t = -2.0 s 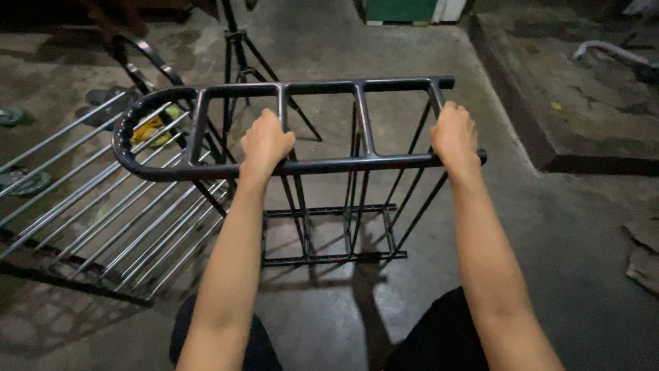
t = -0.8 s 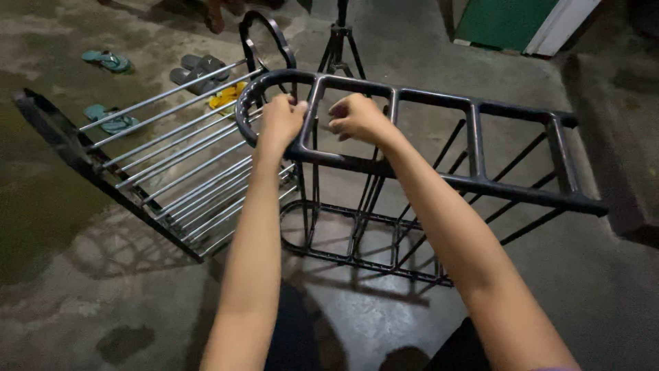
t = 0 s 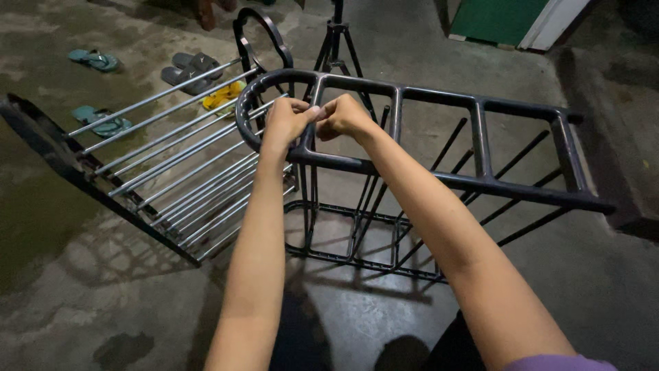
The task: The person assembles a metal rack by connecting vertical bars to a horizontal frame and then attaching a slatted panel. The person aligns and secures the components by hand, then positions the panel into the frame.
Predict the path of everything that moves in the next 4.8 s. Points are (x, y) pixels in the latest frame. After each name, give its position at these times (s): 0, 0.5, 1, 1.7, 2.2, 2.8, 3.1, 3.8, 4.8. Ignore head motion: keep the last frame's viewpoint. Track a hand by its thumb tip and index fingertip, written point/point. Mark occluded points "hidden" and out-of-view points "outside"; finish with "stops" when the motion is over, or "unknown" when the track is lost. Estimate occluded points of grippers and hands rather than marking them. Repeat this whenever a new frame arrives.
left hand: (316, 111)/(307, 108) (312, 109)/(312, 112) (316, 111)/(309, 112) (321, 115)/(301, 119) (317, 105)/(303, 123) (320, 107)/(300, 117) (323, 108)/(297, 116) (312, 127)/(306, 124) (308, 108)/(311, 122)
right hand: (318, 125)/(316, 124) (318, 131)/(316, 128) (316, 129)/(313, 126) (393, 113)/(412, 115) (388, 123)/(384, 136) (390, 117)/(391, 138) (389, 118)/(393, 141) (389, 122)/(403, 131) (319, 120)/(314, 122)

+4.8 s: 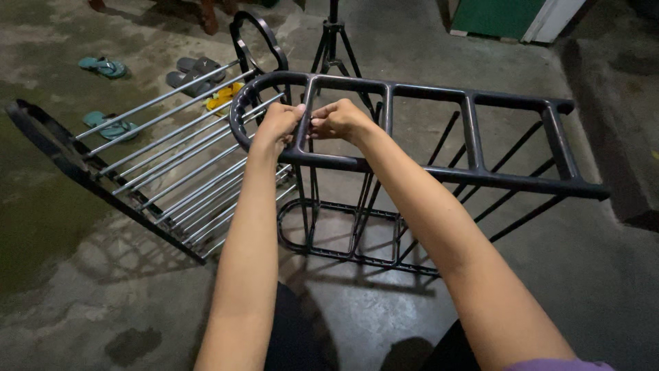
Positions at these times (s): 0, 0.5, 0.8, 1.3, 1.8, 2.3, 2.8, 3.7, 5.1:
left hand: (302, 106)/(307, 121) (306, 104)/(302, 112) (308, 107)/(302, 114) (311, 105)/(302, 115) (308, 102)/(301, 112) (387, 121)/(376, 119) (385, 121)/(380, 119) (385, 123)/(377, 116) (452, 145)/(446, 124)
right hand: (313, 118)/(308, 120) (310, 121)/(307, 121) (311, 122)/(309, 120) (397, 93)/(407, 83) (390, 136)/(383, 133) (386, 136)/(382, 132) (388, 136)/(382, 132) (387, 130)/(385, 127) (467, 138)/(463, 141)

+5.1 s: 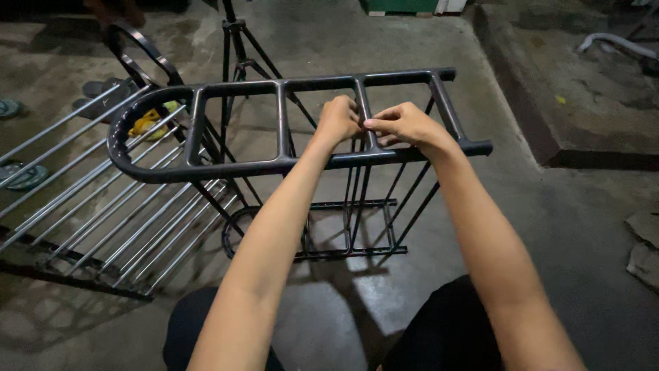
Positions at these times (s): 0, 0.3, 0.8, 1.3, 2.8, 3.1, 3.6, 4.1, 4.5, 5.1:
left hand: (364, 131)/(355, 111) (362, 135)/(351, 114) (356, 124)/(349, 102) (430, 118)/(442, 103) (448, 114)/(440, 122) (448, 117)/(440, 124) (448, 114)/(439, 122) (430, 82)/(426, 94) (425, 86)/(424, 88) (427, 85)/(415, 93)
right hand: (368, 124)/(369, 127) (366, 117)/(371, 128) (391, 103)/(393, 110) (465, 122)/(454, 116) (442, 128)/(439, 119) (436, 129)/(435, 119) (440, 123)/(437, 114) (443, 106)/(440, 96) (433, 97)/(432, 90) (431, 97)/(426, 93)

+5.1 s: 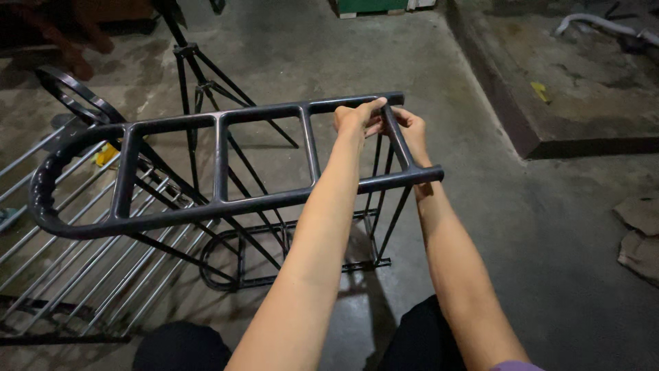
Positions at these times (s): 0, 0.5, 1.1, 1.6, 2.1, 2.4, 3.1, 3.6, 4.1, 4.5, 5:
black ladder-shaped rack side frame: (220, 160) (222, 159) (227, 162) (237, 162) (238, 167) (237, 165) (238, 162) stops
left hand: (381, 101)/(371, 110) (371, 109)/(363, 121) (299, 131)/(291, 108) (304, 123)/(299, 105) (306, 121)/(299, 102) (306, 138)/(297, 103) (240, 140)/(238, 133) (244, 136)/(246, 135) (233, 141)/(236, 135) (238, 138)/(238, 131) (178, 142)/(181, 144)
right hand: (386, 114)/(381, 110) (421, 108)/(411, 115) (309, 124)/(303, 98) (321, 118)/(315, 105) (315, 116)/(318, 115) (313, 117)/(319, 116) (218, 121)/(230, 123) (225, 122)/(234, 122) stops

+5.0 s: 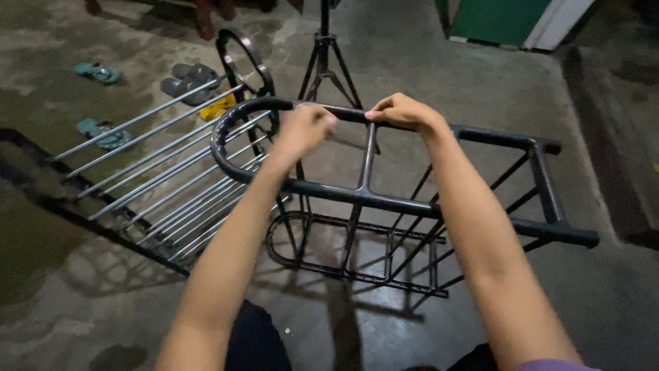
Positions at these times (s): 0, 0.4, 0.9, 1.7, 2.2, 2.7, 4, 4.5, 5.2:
left hand: (330, 122)/(329, 124) (292, 129)/(295, 121) (296, 124)/(296, 124) (303, 123)/(301, 126) (289, 126)/(290, 126) (372, 130)/(372, 134) (371, 126)/(374, 122) (369, 127)/(371, 119) (367, 129)/(371, 117)
right hand: (368, 117)/(372, 116) (300, 107)/(317, 118) (298, 109)/(320, 117) (298, 111)/(312, 116) (338, 102)/(345, 101) (369, 121)/(380, 123) (372, 114)/(379, 115) (370, 115)/(377, 118) (370, 114)/(373, 117)

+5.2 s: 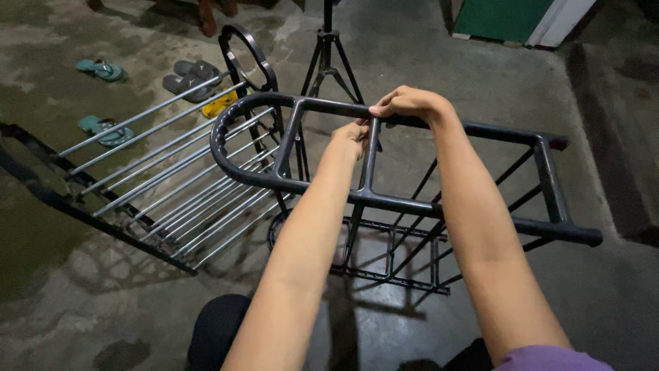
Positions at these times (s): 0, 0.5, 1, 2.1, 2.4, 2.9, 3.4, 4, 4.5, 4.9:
left hand: (367, 127)/(371, 114) (365, 127)/(369, 118) (369, 119)/(368, 119) (289, 98)/(295, 109) (291, 104)/(295, 108) (301, 139)/(291, 146) (303, 139)/(285, 138) (300, 137)/(290, 132) (299, 138)/(292, 138) (292, 127)/(294, 144)
right hand: (370, 112)/(373, 115) (369, 115)/(373, 115) (372, 119)/(377, 115) (292, 103)/(308, 115) (295, 108)/(309, 117) (295, 107)/(308, 114) stops

